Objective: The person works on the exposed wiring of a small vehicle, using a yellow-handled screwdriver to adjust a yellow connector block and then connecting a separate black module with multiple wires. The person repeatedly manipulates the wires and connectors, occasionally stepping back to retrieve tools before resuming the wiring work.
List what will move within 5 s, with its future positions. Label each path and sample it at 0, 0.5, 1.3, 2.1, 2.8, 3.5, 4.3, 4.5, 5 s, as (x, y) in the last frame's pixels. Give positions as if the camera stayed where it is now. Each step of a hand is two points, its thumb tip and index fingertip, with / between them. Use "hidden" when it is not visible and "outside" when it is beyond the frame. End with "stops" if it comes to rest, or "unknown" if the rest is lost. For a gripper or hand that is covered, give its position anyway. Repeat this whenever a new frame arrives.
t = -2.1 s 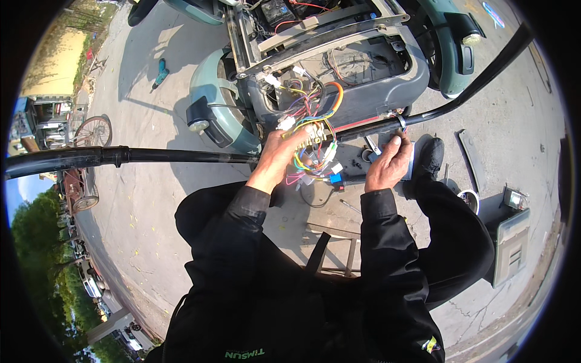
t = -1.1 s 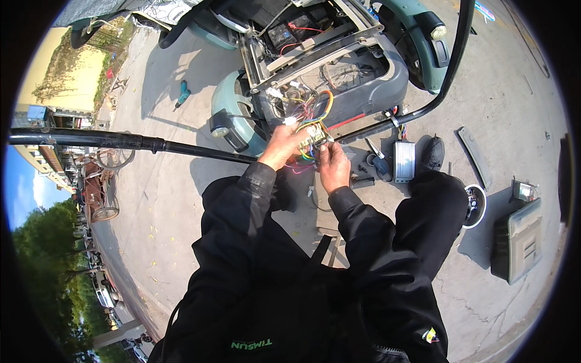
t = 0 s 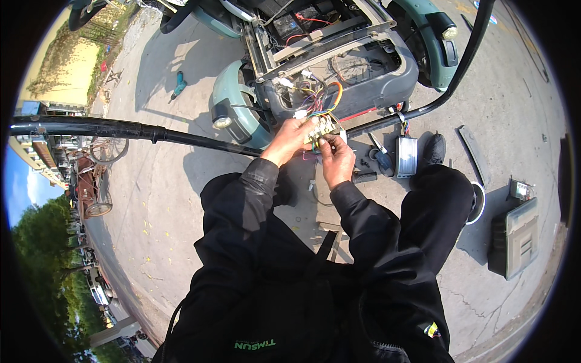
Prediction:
yellow terminal connector block: (320, 128) (319, 126) (319, 128) (319, 128) (312, 126) (320, 124) (319, 118) (322, 118) (324, 100)
silver controller module with wires: (318, 154) (316, 155) (318, 160) (367, 170) (349, 159) (335, 174) (334, 194) (331, 199) (335, 236)
left hand: (315, 117)/(321, 124) (310, 118)/(316, 113) (310, 118)/(322, 118) (316, 118)/(323, 117) (309, 111)/(318, 117) (312, 112)/(325, 114) (312, 110)/(326, 113) (312, 108)/(325, 110) (314, 97)/(326, 95)
right hand: (323, 140)/(325, 140) (320, 143)/(323, 142) (316, 142)/(320, 140) (345, 167)/(348, 166) (327, 162)/(335, 162) (337, 152)/(342, 149) (332, 149)/(335, 154) (330, 149)/(333, 154) (335, 178)/(330, 185)

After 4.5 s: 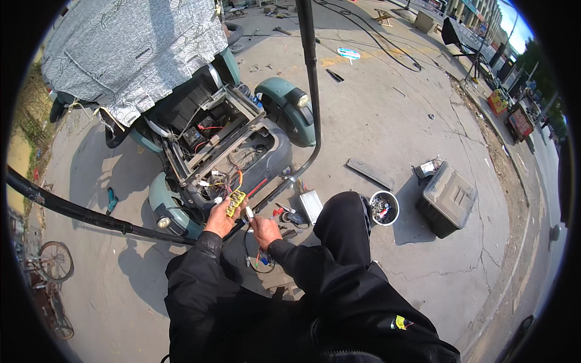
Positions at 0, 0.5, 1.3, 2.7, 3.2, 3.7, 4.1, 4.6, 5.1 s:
yellow terminal connector block: (235, 202) (233, 188) (219, 232) hidden hidden hidden hidden hidden hidden
silver controller module with wires: (264, 257) (282, 283) (295, 285) (401, 14) (397, 9) outside outside outside outside
left hand: (225, 196)/(236, 195) (225, 187)/(232, 183) (194, 233)/(207, 247) outside/(392, 4) outside outside outside outside outside
right hand: (248, 221)/(252, 225) (260, 240)/(260, 247) (294, 241)/(293, 251) (395, 21)/(395, 30) (401, 7)/(401, 12) outside outside outside outside

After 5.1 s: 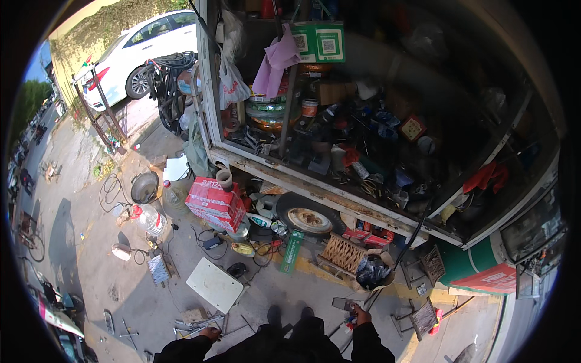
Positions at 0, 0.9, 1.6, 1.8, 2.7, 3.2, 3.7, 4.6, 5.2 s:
silver controller module with wires: (344, 305) (336, 155) hidden hidden hidden hidden hidden hidden hidden
left hand: (220, 331)/(219, 335) (284, 343)/(289, 347) outside outside outside unknown
right hand: (355, 302)/(350, 308) (335, 156)/(334, 158) (309, 275)/(312, 272) (309, 298)/(312, 292) outside outside unknown

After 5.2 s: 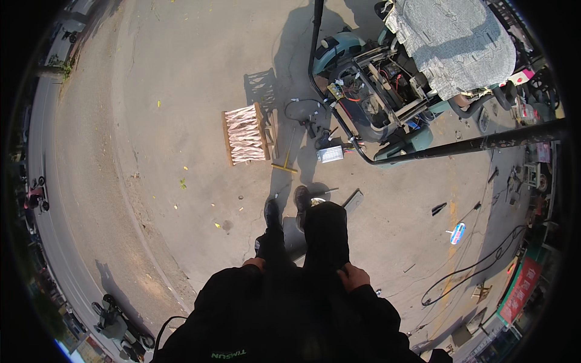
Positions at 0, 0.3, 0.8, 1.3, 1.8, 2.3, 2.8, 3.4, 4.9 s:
black ribbed controller module with wires: (330, 154) (330, 154) (330, 154) (330, 154) (326, 155) (303, 120) (283, 108) (291, 108) (286, 118)
left hand: (265, 271)/(264, 266) (247, 256)/(250, 251) (320, 120)/(320, 116) (261, 143)/(263, 139) (300, 128)/(303, 128) (307, 131)/(309, 125) (292, 116)/(299, 114) (301, 114)/(305, 115) (287, 122)/(292, 119)
right hand: (337, 271)/(343, 271) (318, 268)/(321, 266) (333, 182)/(332, 185) (333, 165)/(337, 174) (326, 151)/(339, 168) (288, 116)/(307, 133) (309, 120)/(311, 118) (315, 112)/(315, 111) (308, 120)/(308, 116)

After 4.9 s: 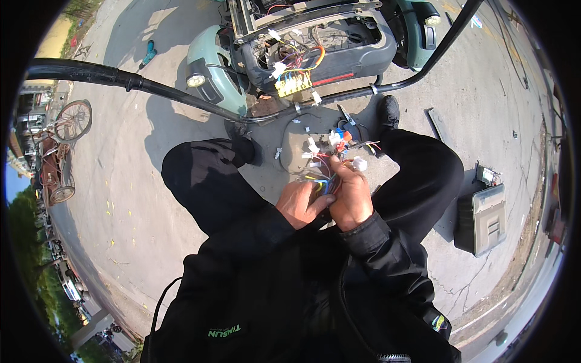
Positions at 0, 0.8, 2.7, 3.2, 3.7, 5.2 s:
black ribbed controller module with wires: (324, 200) (314, 210) (315, 197) (325, 201) (317, 203) (321, 206)
left hand: (329, 198)/(323, 184) (297, 170)/(309, 163) (302, 165)/(316, 163) (303, 168)/(318, 181) (283, 173)/(300, 189) (304, 166)/(325, 163)
right hand: (337, 157)/(328, 152) (327, 175)/(323, 172) (317, 198)/(314, 187) (359, 167)/(359, 155) (344, 197)/(342, 183) (349, 180)/(343, 165)

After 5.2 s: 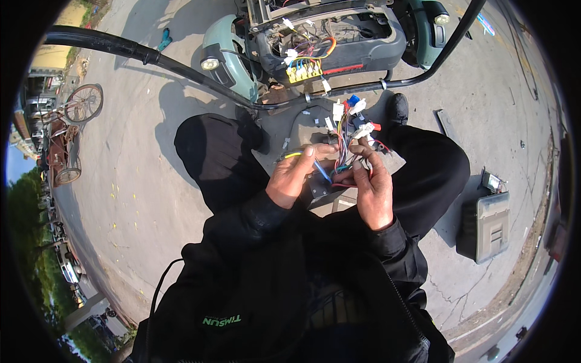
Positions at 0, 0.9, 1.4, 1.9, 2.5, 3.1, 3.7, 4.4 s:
black ribbed controller module with wires: (325, 188) (329, 191) (327, 183) (322, 148) (326, 115) (344, 109) (349, 112) (349, 111)
left hand: (310, 146)/(331, 147) (323, 145)/(335, 141) (325, 125)/(333, 137) (324, 121)/(327, 127) (297, 108)/(281, 109) (312, 71)/(306, 69) (310, 67)/(309, 68) (308, 68)/(309, 69)
right hand: (354, 165)/(349, 150) (343, 148)/(338, 151) (328, 117)/(321, 123) (322, 105)/(318, 111) (325, 97)/(323, 103) (321, 92)/(319, 98) (312, 86)/(311, 96) (315, 86)/(312, 97)

